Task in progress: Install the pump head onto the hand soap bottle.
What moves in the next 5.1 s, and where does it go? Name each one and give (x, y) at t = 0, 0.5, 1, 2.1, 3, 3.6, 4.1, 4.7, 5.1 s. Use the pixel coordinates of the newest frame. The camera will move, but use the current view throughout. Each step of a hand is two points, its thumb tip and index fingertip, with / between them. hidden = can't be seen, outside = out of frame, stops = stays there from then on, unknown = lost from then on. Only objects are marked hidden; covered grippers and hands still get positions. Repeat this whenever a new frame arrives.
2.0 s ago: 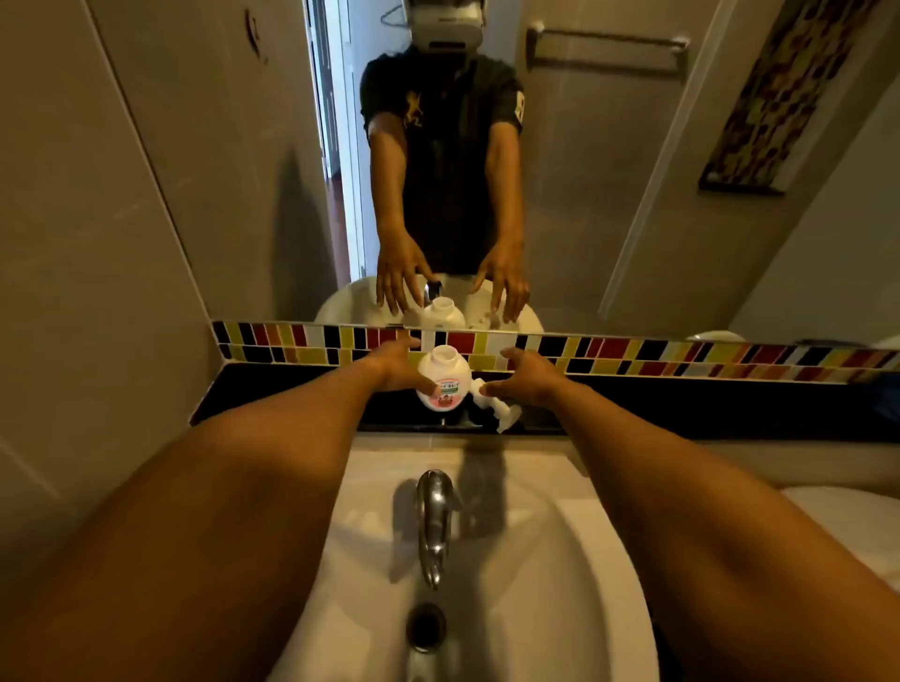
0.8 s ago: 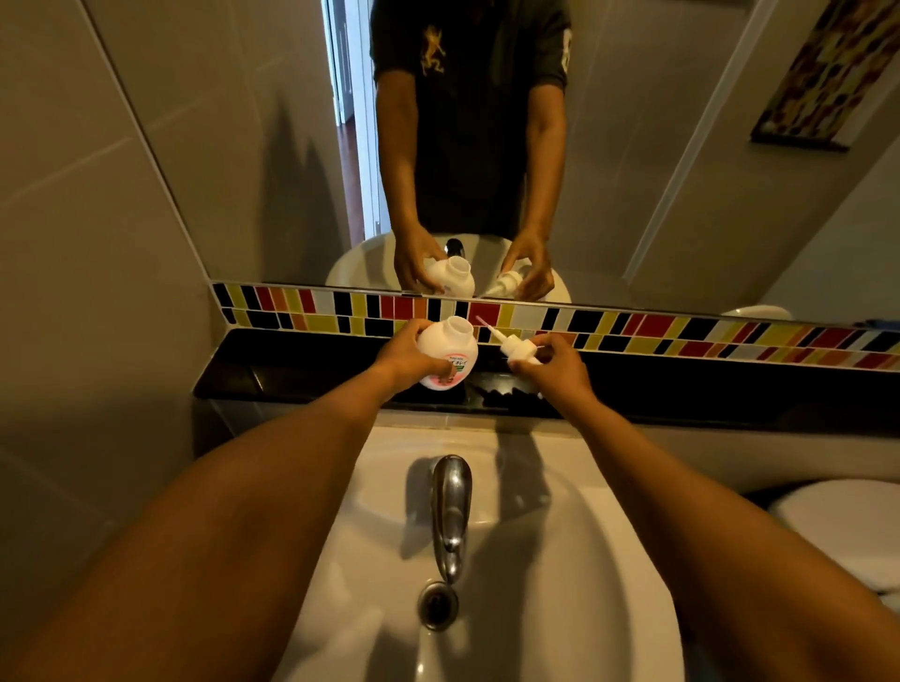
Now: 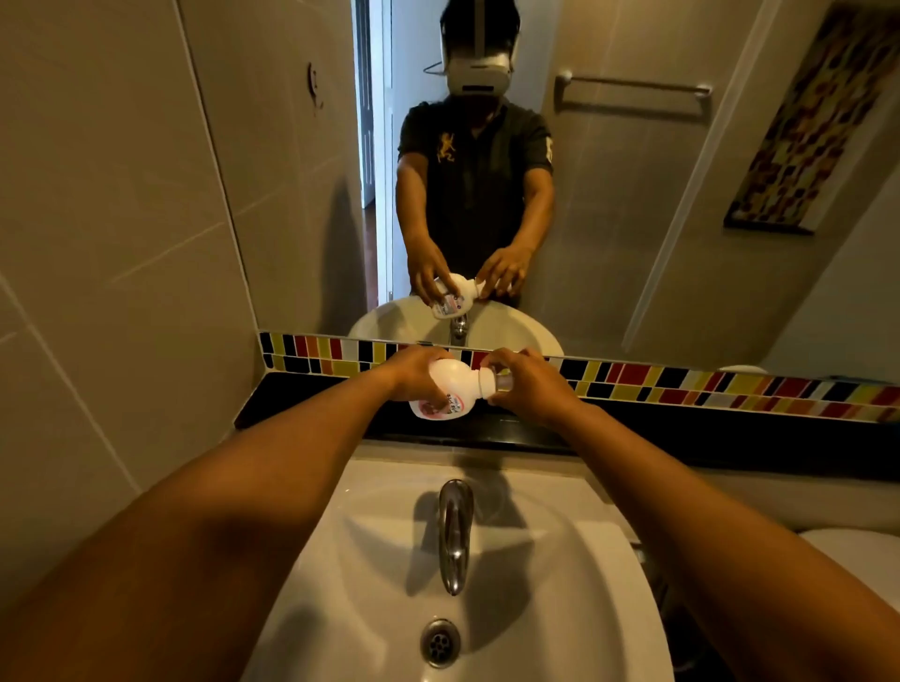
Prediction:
white hand soap bottle with pink label: (446, 389) (452, 394) (460, 380) (471, 377) (463, 371) (466, 366) stops
white soap pump head: (495, 381) (503, 375) (510, 333) (516, 320) (507, 315) (511, 310) (509, 312) (512, 312) (510, 303)
left hand: (446, 408)/(451, 365) (455, 408)/(453, 378) (462, 385)/(462, 367) (470, 378)/(471, 364) (463, 372)/(463, 357) (466, 368)/(465, 352) (464, 371)/(462, 355) (470, 370)/(465, 355) (470, 363)/(467, 351)
right hand: (488, 402)/(483, 364) (489, 393)/(488, 348) (491, 355)/(503, 331) (491, 326)/(492, 334) (491, 330)/(488, 334) (488, 324)/(488, 334) (485, 328)/(485, 335) (487, 329)/(490, 337) (492, 329)/(491, 335)

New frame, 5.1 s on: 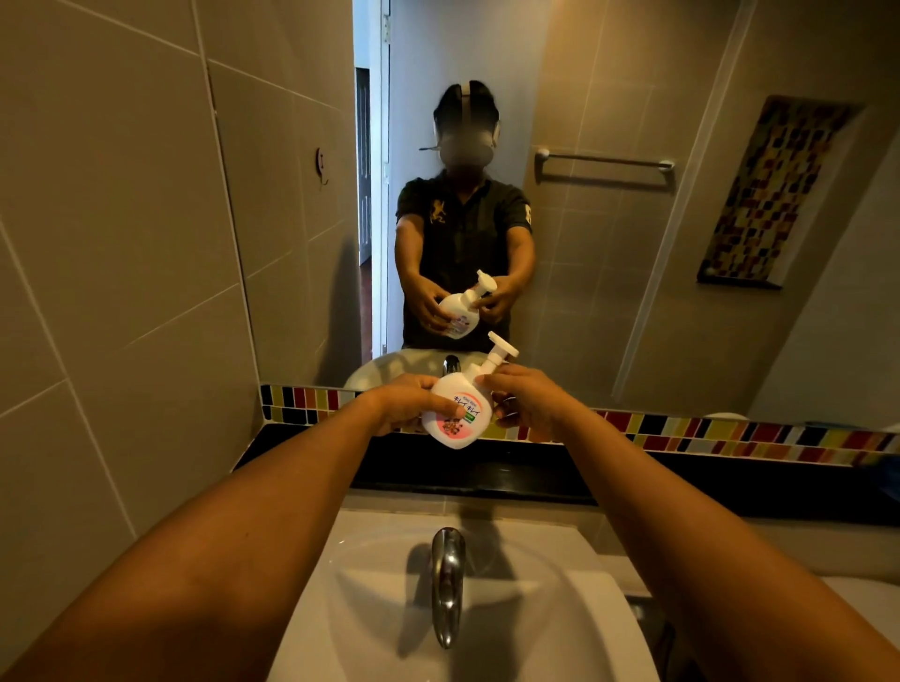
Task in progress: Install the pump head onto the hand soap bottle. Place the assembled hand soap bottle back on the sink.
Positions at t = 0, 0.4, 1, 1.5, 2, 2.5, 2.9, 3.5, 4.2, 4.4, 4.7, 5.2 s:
white hand soap bottle with pink label: (457, 411) (455, 411) (464, 411) (462, 410) (485, 408) (493, 418) (479, 425) (471, 445) stops
white soap pump head: (495, 356) (495, 359) (505, 359) (503, 359) (522, 342) (526, 359) (499, 368) (489, 404) (474, 409) stops
left hand: (459, 411)/(457, 400) (457, 413)/(454, 399) (468, 413)/(463, 399) (469, 413)/(464, 397) (478, 398)/(484, 396) (499, 420)/(491, 399) (478, 430)/(476, 414) (470, 454)/(464, 427) (459, 456)/(457, 424) stops
right hand: (480, 379)/(478, 385) (479, 384)/(478, 388) (479, 371)/(482, 391) (486, 372)/(488, 392) (486, 353)/(492, 363) (491, 368)/(501, 379) (505, 384)/(496, 388) (477, 461)/(482, 436) (473, 454)/(475, 426) (472, 453)/(475, 424) (482, 398)/(487, 385) (466, 400)/(476, 382)

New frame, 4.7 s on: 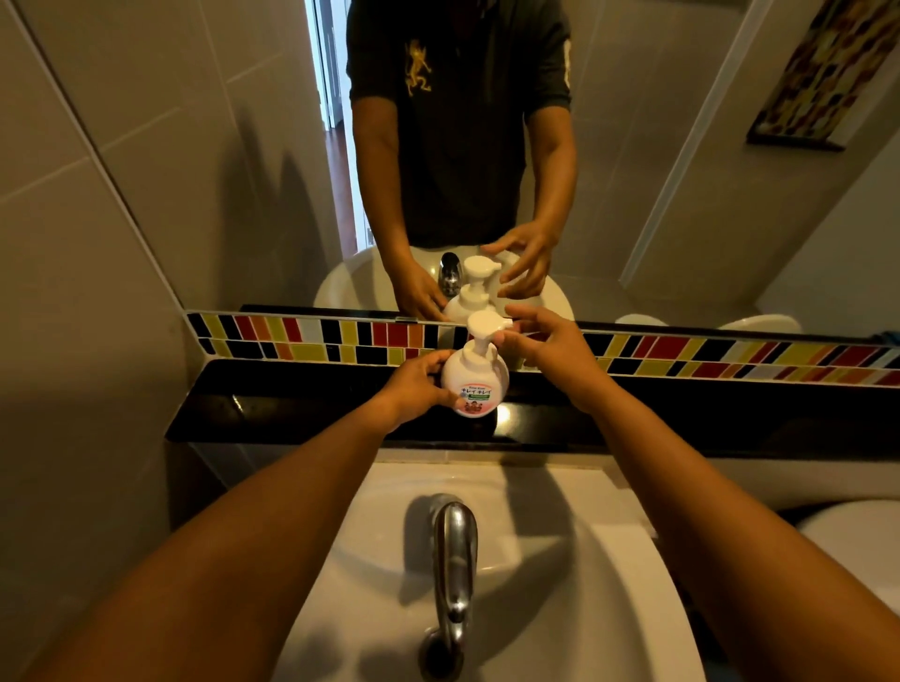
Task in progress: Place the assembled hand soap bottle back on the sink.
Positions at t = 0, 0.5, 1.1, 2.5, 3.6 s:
left hand: (463, 406)/(460, 360) (466, 405)/(459, 361) (466, 403)/(461, 361) (468, 405)/(463, 363) (456, 409)/(442, 369)
right hand: (499, 335)/(504, 310) (476, 336)/(489, 306) (477, 338)/(487, 310) (486, 341)/(496, 317) (503, 404)/(520, 370)

